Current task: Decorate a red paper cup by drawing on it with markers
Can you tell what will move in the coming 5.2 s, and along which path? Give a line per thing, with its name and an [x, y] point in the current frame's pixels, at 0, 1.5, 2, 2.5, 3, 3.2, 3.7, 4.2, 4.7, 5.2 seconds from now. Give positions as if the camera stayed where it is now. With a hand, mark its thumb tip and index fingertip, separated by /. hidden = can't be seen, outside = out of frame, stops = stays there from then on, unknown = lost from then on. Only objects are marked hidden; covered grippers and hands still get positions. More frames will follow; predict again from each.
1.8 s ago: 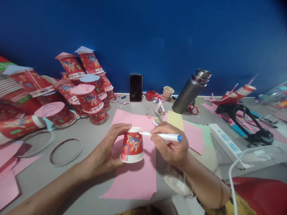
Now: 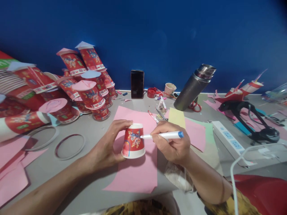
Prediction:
white marker with blue end: [163, 136] [160, 140] [161, 140] [165, 137] [160, 141] [163, 138] [162, 139] [157, 142] [162, 137] [160, 141]
left hand: [133, 149]/[133, 126] [134, 153]/[135, 128] [135, 154]/[135, 129] [135, 153]/[135, 129] [136, 156]/[136, 130] [136, 155]/[135, 130] [135, 155]/[135, 130] [136, 156]/[138, 131] [136, 155]/[136, 130] [135, 154]/[135, 130]
right hand: [155, 135]/[151, 139] [150, 139]/[145, 140] [151, 139]/[147, 141] [155, 134]/[152, 140] [150, 138]/[147, 143] [154, 136]/[151, 141] [153, 137]/[149, 141] [148, 140]/[145, 145] [151, 137]/[149, 141] [150, 139]/[148, 145]

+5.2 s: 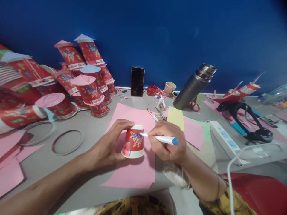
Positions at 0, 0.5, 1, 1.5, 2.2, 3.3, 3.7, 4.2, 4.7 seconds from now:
red patterned paper cup: [134, 142] [134, 142] [134, 142] [134, 142] [134, 141] [132, 133] stops
white marker with blue end: [160, 138] [162, 136] [159, 138] [159, 136] [159, 137] [163, 120] [157, 119] [146, 119] [143, 122]
left hand: [133, 151]/[135, 127] [134, 152]/[134, 126] [134, 150]/[134, 127] [134, 152]/[134, 127] [134, 150]/[134, 126] [127, 144]/[128, 120] [127, 144]/[127, 119] [131, 142]/[130, 118] [131, 148]/[130, 117]
right hand: [150, 136]/[148, 142] [153, 133]/[149, 138] [150, 137]/[149, 143] [151, 134]/[149, 139] [150, 135]/[148, 141] [155, 118]/[150, 115] [149, 121]/[147, 116] [133, 152]/[135, 116] [131, 152]/[131, 118]

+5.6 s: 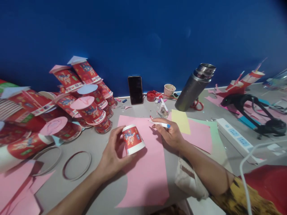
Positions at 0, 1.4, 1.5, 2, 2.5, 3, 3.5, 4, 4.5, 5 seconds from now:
red patterned paper cup: [133, 139] [137, 139] [137, 139] [135, 142] [135, 142] [136, 143] [136, 140] [130, 130] [136, 128] [142, 126]
white marker with blue end: [161, 124] [164, 122] [161, 121] [155, 130] [154, 128] [155, 128] [161, 120] [151, 133] [157, 126] [160, 120]
left hand: [135, 149]/[125, 127] [137, 149]/[134, 126] [137, 150]/[135, 127] [133, 155]/[135, 129] [133, 155]/[136, 129] [133, 155]/[136, 129] [135, 152]/[133, 128] [134, 142]/[122, 126] [132, 144]/[124, 126] [126, 139]/[122, 126]
right hand: [155, 124]/[151, 121] [156, 121]/[156, 123] [153, 121]/[153, 123] [146, 131]/[146, 135] [145, 129]/[145, 133] [145, 129]/[145, 134] [152, 120]/[150, 123] [142, 136]/[141, 131] [151, 123]/[149, 124] [154, 119]/[153, 120]

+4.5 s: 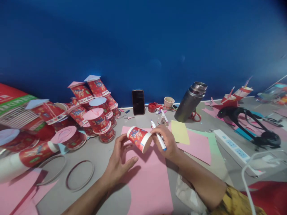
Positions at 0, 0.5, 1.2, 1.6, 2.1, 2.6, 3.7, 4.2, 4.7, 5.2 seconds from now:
red patterned paper cup: [139, 139] [145, 137] [145, 155] [142, 154] [140, 137] [137, 141] stops
white marker with blue end: [159, 136] [162, 131] [158, 140] [158, 143] [160, 137] [156, 141] [155, 145] [154, 146] [153, 150] [155, 146]
left hand: [136, 154]/[129, 136] [130, 149]/[126, 136] [131, 158]/[139, 139] [129, 156]/[142, 145] [132, 148]/[130, 136] [140, 156]/[124, 132] [139, 152]/[125, 132] [137, 153]/[127, 133] stops
right hand: [153, 134]/[151, 134] [156, 130]/[155, 131] [150, 145]/[149, 141] [151, 143]/[149, 141] [152, 134]/[152, 135] [151, 138]/[149, 139] [150, 139]/[149, 144] [147, 143]/[147, 146] [150, 145]/[148, 151] [148, 143]/[147, 145]

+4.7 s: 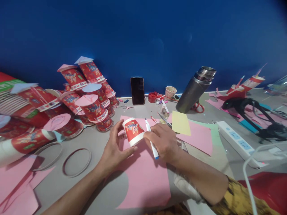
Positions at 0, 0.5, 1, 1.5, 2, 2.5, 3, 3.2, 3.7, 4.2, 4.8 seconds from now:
right hand: [148, 134]/[146, 140] [146, 132]/[145, 135] [148, 134]/[145, 140] [148, 132]/[145, 134] [145, 133]/[144, 135] [149, 131]/[147, 136] [144, 134]/[144, 137] [146, 133]/[145, 138] [145, 139]/[143, 142] [144, 136]/[143, 139] [145, 135]/[142, 133]

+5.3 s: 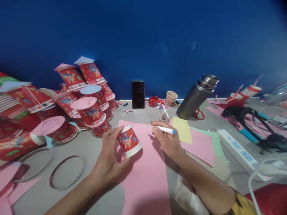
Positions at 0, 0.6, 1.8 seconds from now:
white marker with blue end: [163, 128] [153, 130] [153, 130]
left hand: [131, 149]/[124, 127] [128, 148]/[128, 129] [125, 146]/[130, 131]
right hand: [152, 129]/[149, 127] [163, 116]/[160, 116] [168, 112]/[167, 106]

